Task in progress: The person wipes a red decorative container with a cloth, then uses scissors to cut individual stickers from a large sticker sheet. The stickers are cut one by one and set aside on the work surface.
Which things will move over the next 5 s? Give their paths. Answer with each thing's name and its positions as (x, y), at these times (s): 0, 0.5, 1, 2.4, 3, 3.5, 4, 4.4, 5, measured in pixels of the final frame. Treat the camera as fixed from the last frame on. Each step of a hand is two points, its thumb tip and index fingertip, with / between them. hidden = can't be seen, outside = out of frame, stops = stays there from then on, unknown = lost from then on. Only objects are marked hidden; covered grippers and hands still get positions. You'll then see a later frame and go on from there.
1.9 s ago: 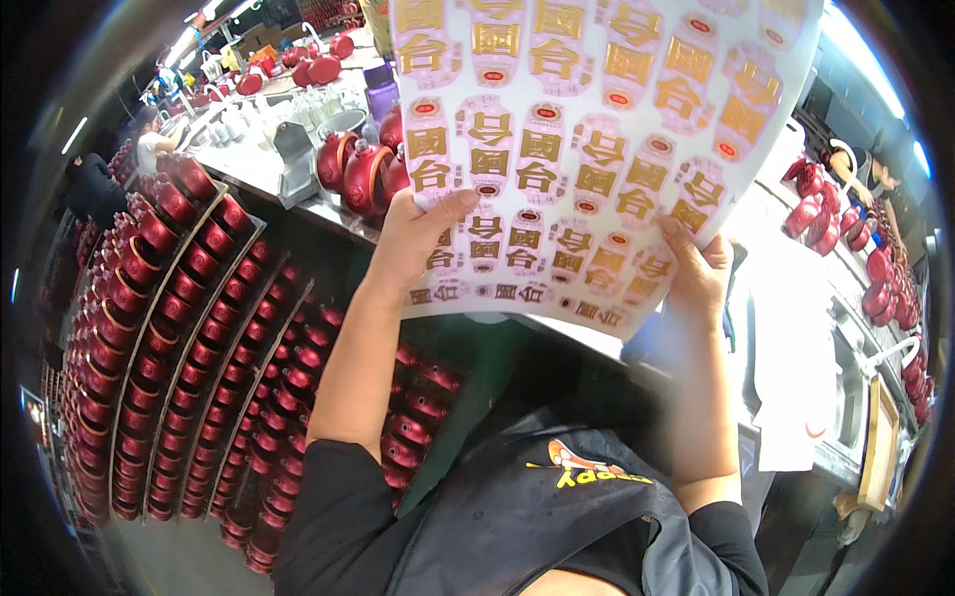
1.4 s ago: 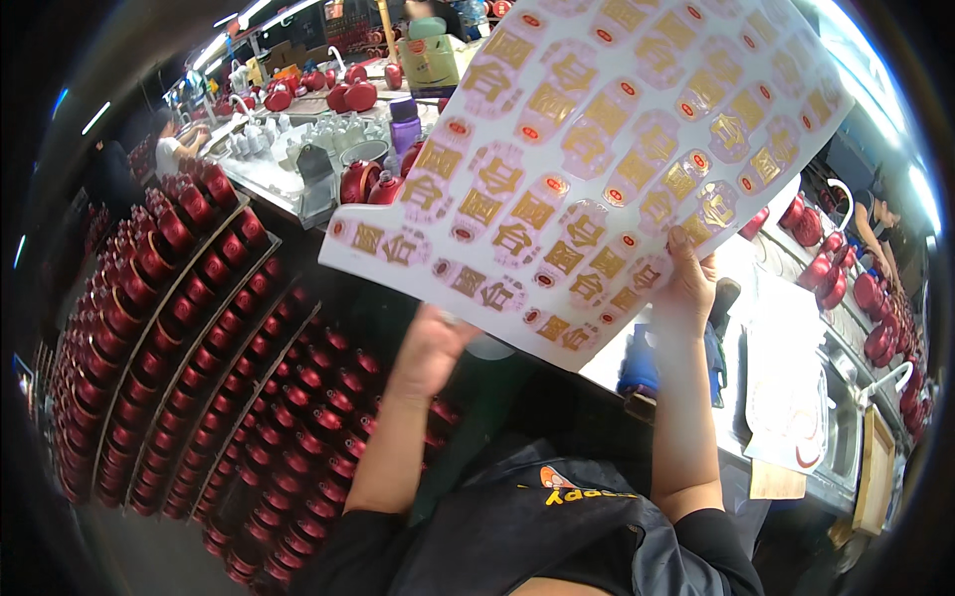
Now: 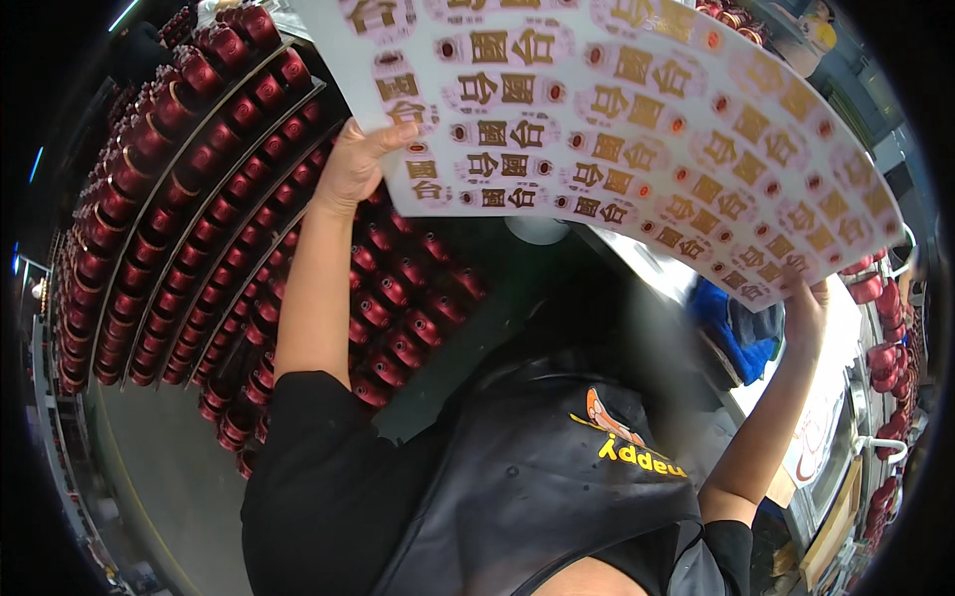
large white sticker sheet with gold and pink labels: (612, 134) (605, 155) (610, 143) (564, 88) (463, 30) (419, 53) (361, 36) outside outside
shallow wooden tray: (833, 536) (833, 536) (833, 536) (833, 536) (833, 536) (833, 536) (833, 536) (833, 536) (777, 388)
left hand: (405, 145)/(409, 116) (408, 162)/(406, 131) (397, 153)/(390, 114) (379, 147)/(380, 108) (329, 162)/(324, 147) (316, 186)/(322, 164) (300, 174)/(311, 156) (315, 97)/(312, 82) (381, 7)/(409, 3)
right hand: (783, 280)/(783, 264) (744, 300)/(745, 286) (735, 250)/(736, 233) (749, 207)/(748, 190) unknown

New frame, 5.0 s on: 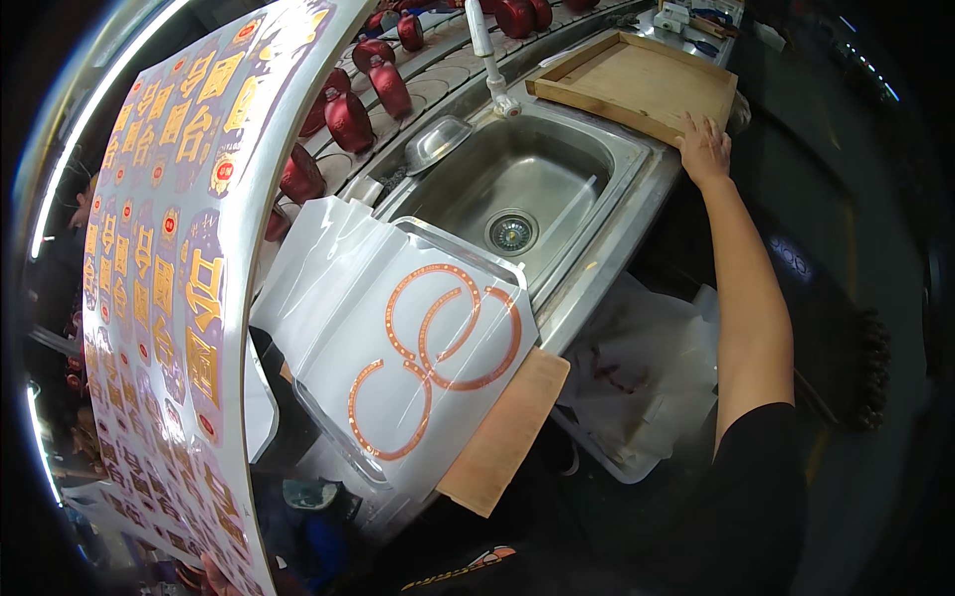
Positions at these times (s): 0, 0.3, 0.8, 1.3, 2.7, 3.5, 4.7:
large white sticker sheet with gold and pink labels: (164, 298) (153, 316) (184, 335) (227, 370) (372, 404) (387, 417) (411, 435)
black-handled scissors: hidden hidden hidden (635, 168) (695, 341) (625, 437) (620, 434)
shallow wooden tray: (639, 82) (645, 69) (654, 79) (856, 203) stops
left hand: (200, 555)/(200, 534) (187, 562)/(188, 537) (196, 576)/(197, 546) (214, 584)/(222, 543) (274, 564)/(259, 527) (309, 576)/(288, 542) (328, 595)/(304, 566)
right hand: (683, 138)/(685, 116) (691, 114)/(692, 106) (642, 117)/(645, 106) (671, 182)/(647, 164) (705, 369)/(679, 376) (631, 460)/(620, 455) (630, 464)/(648, 459)

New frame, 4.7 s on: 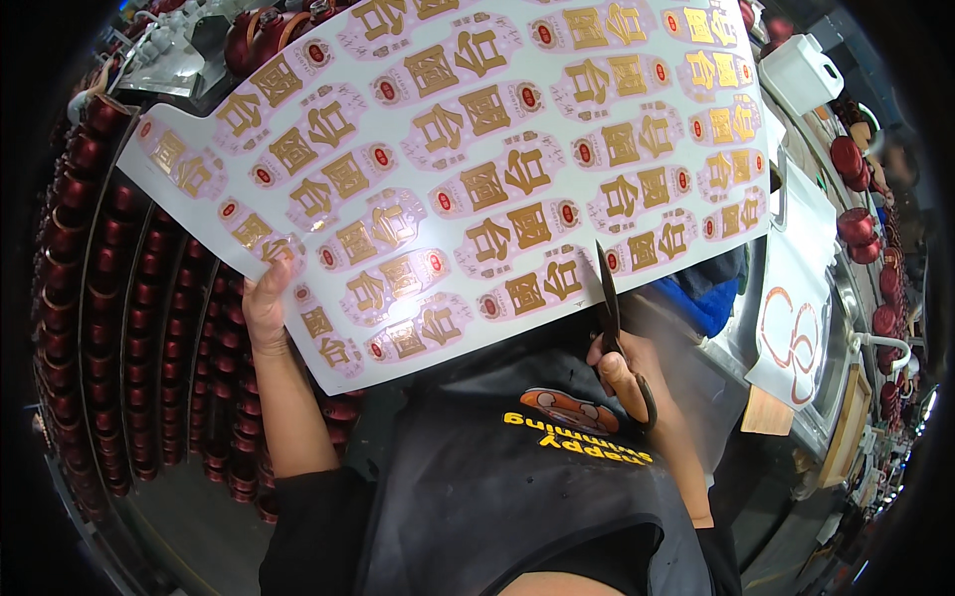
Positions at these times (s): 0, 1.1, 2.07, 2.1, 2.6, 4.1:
large white sticker sheet with gold and pink labels: (470, 179) (469, 186) (478, 184) (477, 183) (485, 192) (478, 186)
black-handled scissors: (613, 331) (612, 322) (613, 326) (613, 325) (630, 323) (614, 292)
left hand: (279, 265)/(276, 225) (275, 276)/(279, 241) (289, 283)/(291, 238) (289, 283)/(291, 238) (304, 280)/(302, 232) (305, 277)/(303, 222)
right hand: (604, 357)/(600, 366) (632, 349)/(591, 362) (623, 352)/(595, 367) (619, 352)/(594, 366) (660, 334)/(603, 348) (634, 310)/(582, 335)

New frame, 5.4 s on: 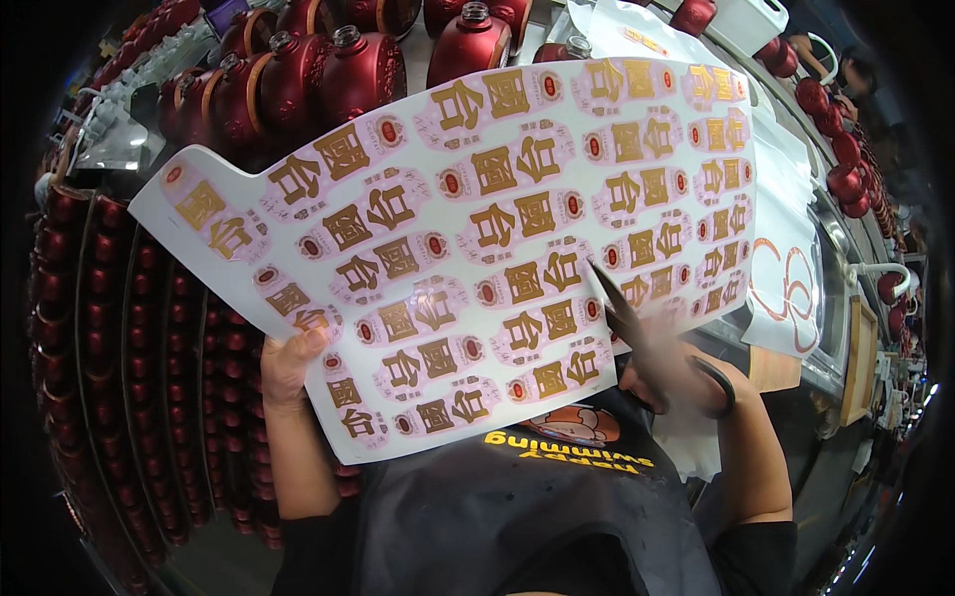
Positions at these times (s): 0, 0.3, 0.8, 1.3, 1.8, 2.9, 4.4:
large white sticker sheet with gold and pink labels: (485, 253) (470, 228) (468, 232) (457, 225) (449, 217) (435, 219) (413, 228)
black-handled scissors: (634, 328) (598, 293) (595, 288) (590, 272) (579, 258) (572, 221) (560, 172)
left hand: (316, 331)/(315, 272) (296, 313)/(299, 252) (298, 314)/(299, 250) (293, 317)/(297, 256) (290, 311)/(293, 249) (290, 307)/(290, 250) (297, 302)/(298, 247)
right hand: (650, 341)/(631, 388) (615, 308)/(566, 323) (612, 331)/(571, 339) (608, 302)/(558, 317) (599, 295)/(550, 293) (594, 249)/(558, 283) (581, 208)/(534, 230)

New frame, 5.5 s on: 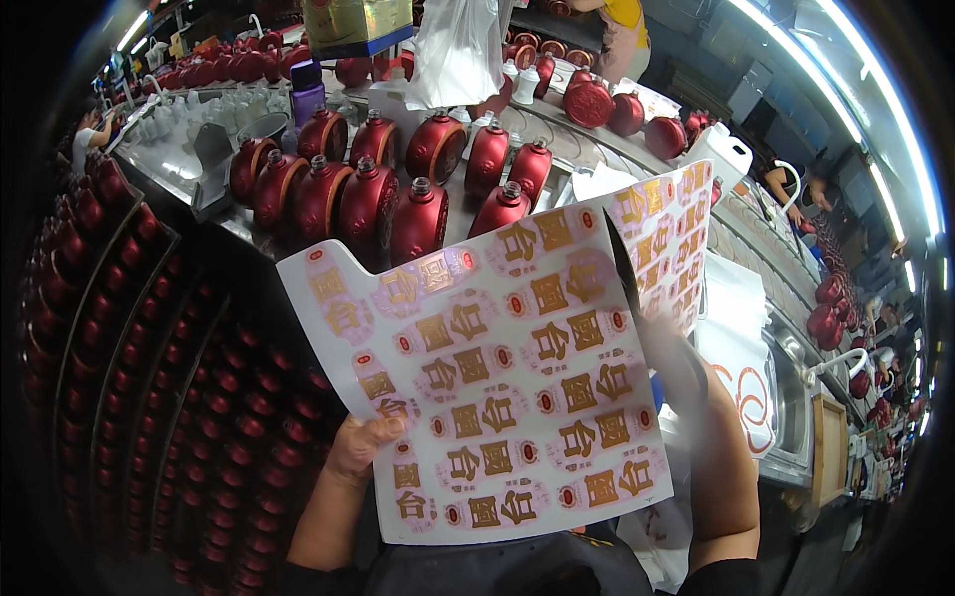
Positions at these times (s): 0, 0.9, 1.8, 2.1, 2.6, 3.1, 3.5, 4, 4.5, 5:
large white sticker sheet with gold and pink labels: (500, 380) (504, 378) (498, 381) (501, 376) (499, 373) (496, 378) (457, 375) (600, 346) (609, 332) (536, 227)
black-handled scissors: (628, 280) (626, 260) (608, 248) (599, 235) (618, 231) (610, 226) (664, 242) (727, 267) (772, 288) (735, 429)
smaller sticker sheet section: (664, 246) (661, 241) (649, 247) (652, 242) (675, 254) (663, 250) (620, 200) stops
left hand: (403, 427)/(416, 373) (411, 424)/(423, 374) (409, 427)/(420, 380) (410, 424)/(425, 381) (417, 418)/(430, 379) (402, 419)/(413, 380) (364, 423)/(405, 388) (485, 389)/(507, 366) (533, 359)/(547, 330) (453, 277)/(456, 233)
right hand: (654, 312)/(612, 346) (651, 291)/(609, 318) (632, 267)/(591, 300) (623, 248)/(588, 280) (631, 235)/(595, 271) (630, 220)/(582, 248) (660, 235)/(644, 276) (689, 239)/(654, 263) (773, 297)/(741, 302) (741, 463)/(699, 418)

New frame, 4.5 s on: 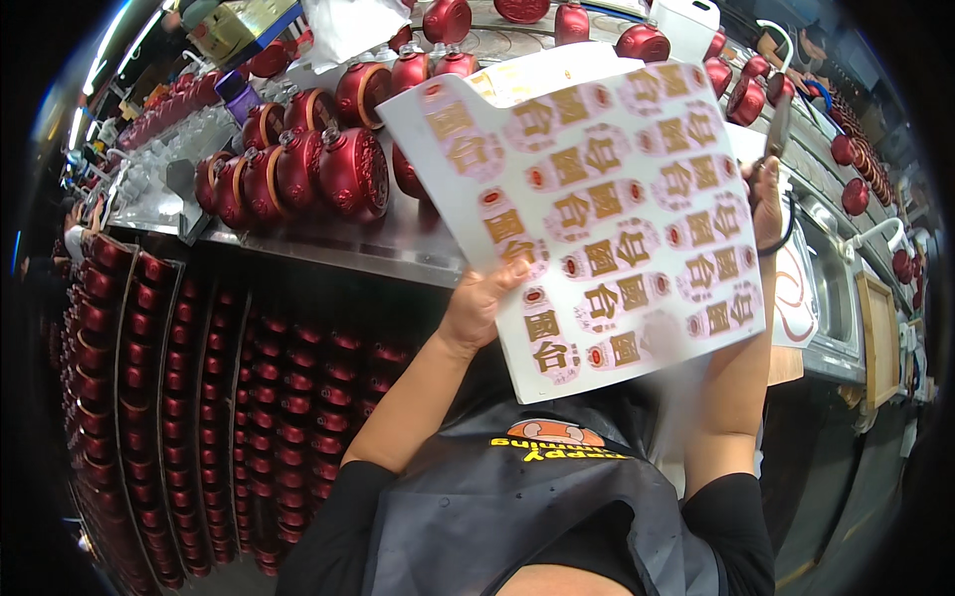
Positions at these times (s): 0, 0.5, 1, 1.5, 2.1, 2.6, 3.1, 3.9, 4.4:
large white sticker sheet with gold and pink labels: (597, 223) (491, 140) (470, 46) (672, 93) (723, 137) (783, 223) (822, 303) (808, 354) (744, 414)
black-handled scissors: (773, 156) (756, 314) (673, 283) (798, 344) (814, 373) (855, 428) (845, 466) (776, 494) (809, 534)
left hand: (524, 265)/(535, 233) (420, 209)/(417, 168) (347, 138)/(367, 95) (519, 139)/(538, 90) (608, 196)/(614, 126) (686, 298)/(701, 227) (739, 363)/(761, 320) (754, 391)/(774, 358) (696, 352)/(716, 346)
right hand: (776, 166)/(741, 173) (766, 352)/(717, 303) (680, 344)/(621, 281) (809, 380)/(735, 337) (830, 407)/(762, 311) (856, 452)/(843, 354) (842, 484)/(846, 409) (803, 487)/(808, 431) (804, 552)/(795, 506)

